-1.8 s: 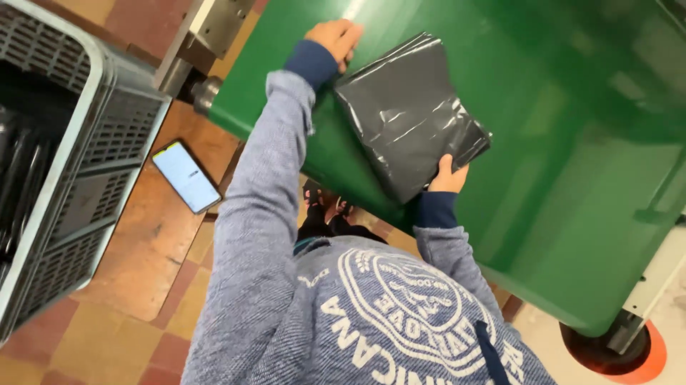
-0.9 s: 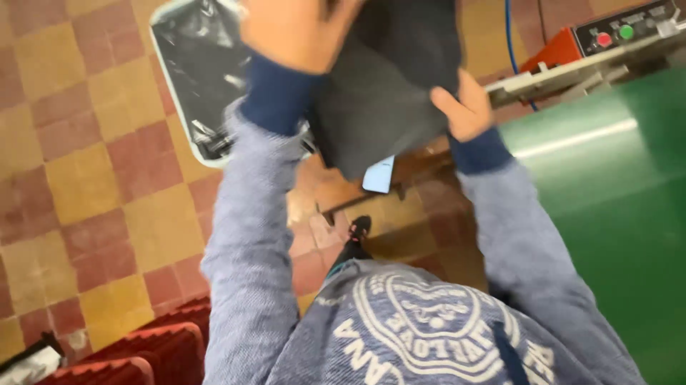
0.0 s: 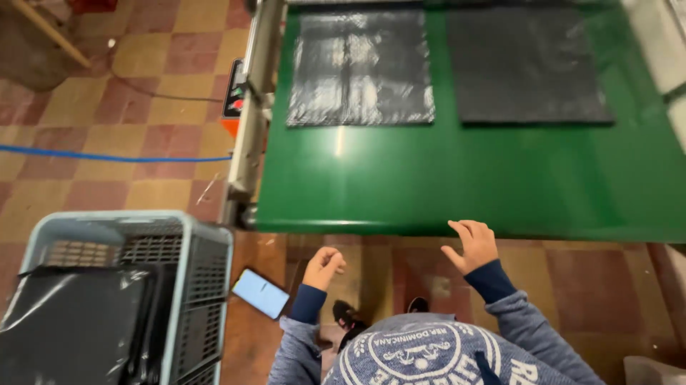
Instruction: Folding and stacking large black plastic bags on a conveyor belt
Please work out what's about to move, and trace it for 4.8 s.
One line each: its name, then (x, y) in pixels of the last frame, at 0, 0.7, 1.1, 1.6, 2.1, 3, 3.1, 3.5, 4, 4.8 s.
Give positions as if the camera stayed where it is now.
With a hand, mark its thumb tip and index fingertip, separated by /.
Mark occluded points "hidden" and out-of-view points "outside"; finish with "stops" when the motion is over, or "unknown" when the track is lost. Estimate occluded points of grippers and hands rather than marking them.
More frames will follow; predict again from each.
glossy black plastic bag: (361, 66) (360, 147) (398, 167) (372, 126) (364, 122) (362, 120) (363, 126) (370, 131) (378, 161) (390, 146)
left hand: (339, 254)/(340, 253) (317, 246)/(310, 262) (314, 280)/(292, 272) (321, 98)/(312, 93) (305, 157)/(288, 139) (271, 110)/(296, 116) (266, 109)/(291, 116) (316, 205)/(313, 177) (358, 161)/(361, 176) (420, 225)/(404, 232)
right hand: (441, 245)/(449, 220) (437, 250)/(433, 215) (475, 268)/(451, 260) (411, 77)/(417, 73) (421, 69)/(431, 62) (427, 140)/(416, 133) (428, 154)/(418, 149) (429, 176)/(422, 168) (385, 213)/(376, 212) (525, 269)/(517, 271)

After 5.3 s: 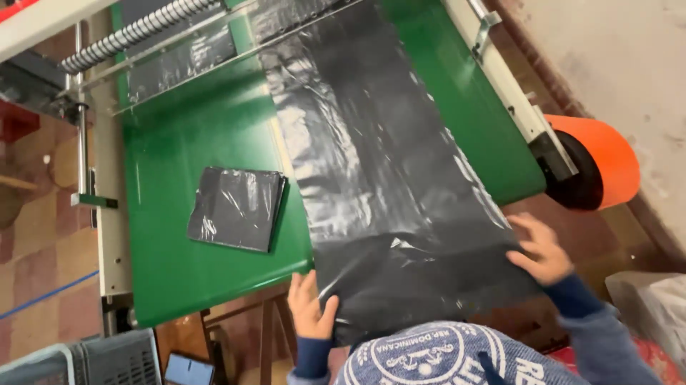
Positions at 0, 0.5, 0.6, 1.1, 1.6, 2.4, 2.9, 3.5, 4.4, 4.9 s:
black plastic bag: (381, 182) (385, 128) (379, 120) (372, 120) (367, 110) (369, 136) (427, 154) (437, 148) (262, 197) (94, 363)
left hand: (335, 293)/(327, 288) (262, 134)/(283, 123) (275, 112)/(283, 104) (310, 106)/(287, 90) (322, 101)/(334, 104) (352, 198)/(348, 189) (373, 134)/(391, 165) (386, 149)/(380, 149) (215, 195)/(209, 193) outside
right hand: (506, 249)/(507, 239) (494, 50)/(470, 19) (445, 46)/(420, 29) (389, 48)/(415, 26) (390, 36)/(401, 15) (429, 181)/(405, 157) (474, 196)/(471, 190) (472, 165)/(478, 159) (281, 188)/(286, 164) (164, 306)/(150, 298)

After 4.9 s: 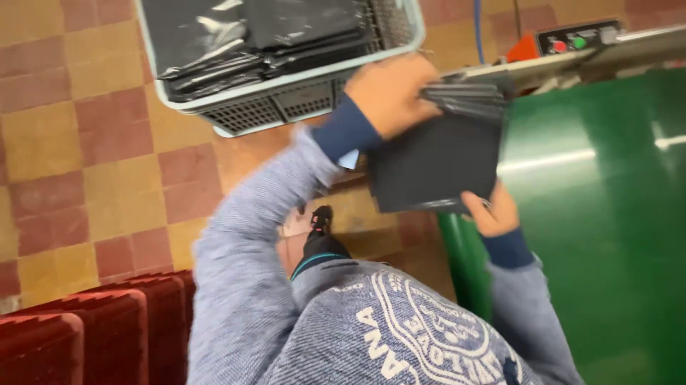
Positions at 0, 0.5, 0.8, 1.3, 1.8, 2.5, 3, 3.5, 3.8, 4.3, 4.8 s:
black plastic bag: (439, 150) outside (219, 9) outside outside hidden hidden hidden hidden hidden hidden
right hand: (468, 196)/(477, 175) (238, 32)/outside (269, 145)/(266, 137) (389, 232)/(389, 217) (433, 320)/(436, 304) (471, 365)/(482, 366) (474, 335)/(505, 346) (469, 297)/(513, 308) (457, 279)/(513, 275) (459, 292)/(465, 289) (588, 365)/(601, 361)

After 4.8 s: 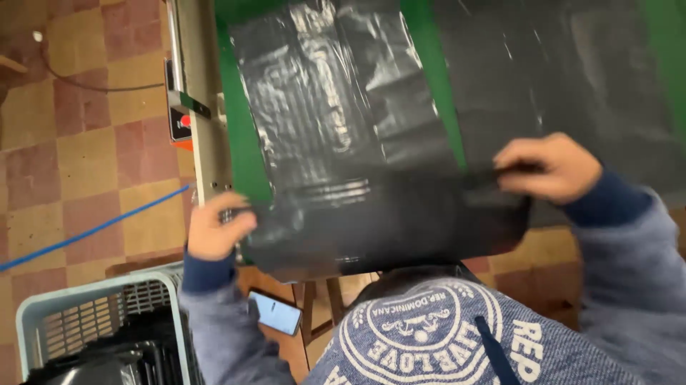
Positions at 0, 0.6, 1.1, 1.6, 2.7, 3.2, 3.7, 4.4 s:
glossy black plastic bag: (348, 150) (343, 53) (344, 49) (359, 96) (380, 170) (365, 177) stops
black plastic bag: (557, 96) (557, 96) (557, 96) (557, 96) (557, 96) (477, 88) (559, 169) (487, 97)
left hand: (251, 212)/(244, 198) (265, 128)/(255, 141) (322, 105)/(323, 99) (237, 117)/(267, 114) (324, 176)/(313, 176) (457, 238)/(442, 218) (621, 308)/(595, 279) (463, 41)/(446, 27)
right hand: (499, 179)/(495, 164) outside (362, 6)/outside (433, 143)/(426, 143) (419, 198)/(416, 193) (602, 209)/(606, 212) outside outside

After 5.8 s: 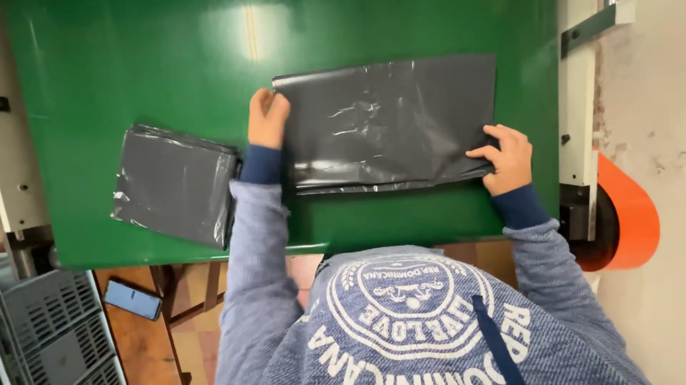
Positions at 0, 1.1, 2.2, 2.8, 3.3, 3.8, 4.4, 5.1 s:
black plastic bag: (386, 126) (425, 140) (220, 160) outside outside outside outside hidden
left hand: (297, 116)/(279, 91) (372, 124)/(351, 119) (156, 151)/(153, 145) outside outside outside outside (260, 310)/(269, 263)
right hand: (480, 157)/(471, 154) (470, 156)/(450, 166) (256, 174)/(262, 160) (16, 319)/outside outside outside outside (264, 253)/(253, 234)

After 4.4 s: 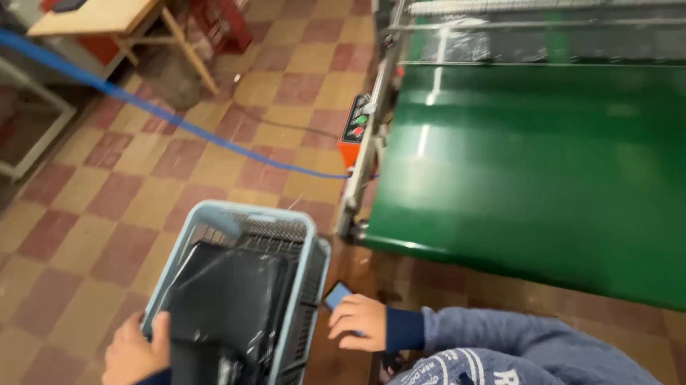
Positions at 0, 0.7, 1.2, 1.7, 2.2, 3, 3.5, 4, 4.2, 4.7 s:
glossy black plastic bag: hidden hidden hidden hidden (497, 87) (497, 87) (538, 189) (481, 171) (466, 161) (477, 156)
left hand: (169, 316)/(147, 314) (634, 307)/(621, 272) (585, 295)/(581, 275) (529, 293)/(533, 283) (467, 274)/(453, 248) (416, 262)/(414, 223) (406, 273)/(405, 262) (391, 112)/(397, 120) (388, 127)/(397, 132) (415, 131)/(404, 130)
right hand: (341, 343)/(331, 339) (600, 269)/(565, 259) (620, 288)/(593, 276) (546, 289)/(541, 276) (543, 276)/(569, 240) (524, 275)/(537, 238) (660, 325)/(658, 321) (591, 108)/(598, 103) (535, 87)/(542, 83) (521, 95)/(532, 82)

